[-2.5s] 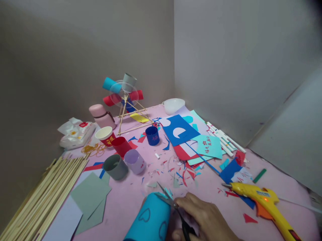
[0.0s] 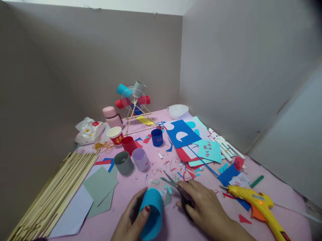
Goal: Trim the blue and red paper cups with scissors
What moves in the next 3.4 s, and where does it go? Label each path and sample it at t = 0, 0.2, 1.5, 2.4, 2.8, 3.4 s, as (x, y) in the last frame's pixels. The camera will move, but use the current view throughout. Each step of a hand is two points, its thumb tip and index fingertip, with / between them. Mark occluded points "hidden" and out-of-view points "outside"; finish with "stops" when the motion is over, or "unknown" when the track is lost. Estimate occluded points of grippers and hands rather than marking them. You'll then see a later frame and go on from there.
turquoise paper cup with heart drawings: (151, 214) (140, 205) (139, 236) (139, 236) (126, 219) (119, 229)
black-handled scissors: (180, 191) (179, 188) (190, 179) (194, 181) (190, 188) (168, 201)
left hand: (146, 201)/(147, 190) (137, 189)/(137, 185) (170, 192)/(168, 184) (135, 185)/(127, 165) (141, 197)/(132, 173) (133, 201)/(129, 182)
right hand: (184, 203)/(176, 190) (185, 199)/(176, 184) (202, 187)/(190, 174) (191, 185)/(190, 171) (181, 191)/(183, 177) (158, 227)/(158, 193)

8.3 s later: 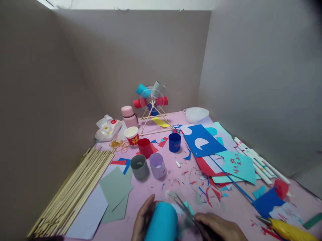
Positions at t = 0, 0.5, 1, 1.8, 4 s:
turquoise paper cup with heart drawings: hidden (170, 236) outside outside (172, 238)
black-handled scissors: hidden (193, 231) (198, 234) (200, 232) (201, 235)

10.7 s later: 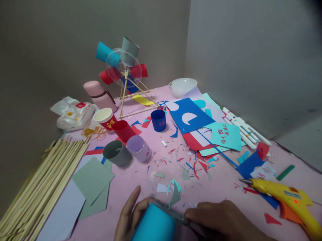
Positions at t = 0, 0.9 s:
black-handled scissors: (185, 221) (190, 205)
right hand: outside/(184, 233) (176, 234)/(176, 199)

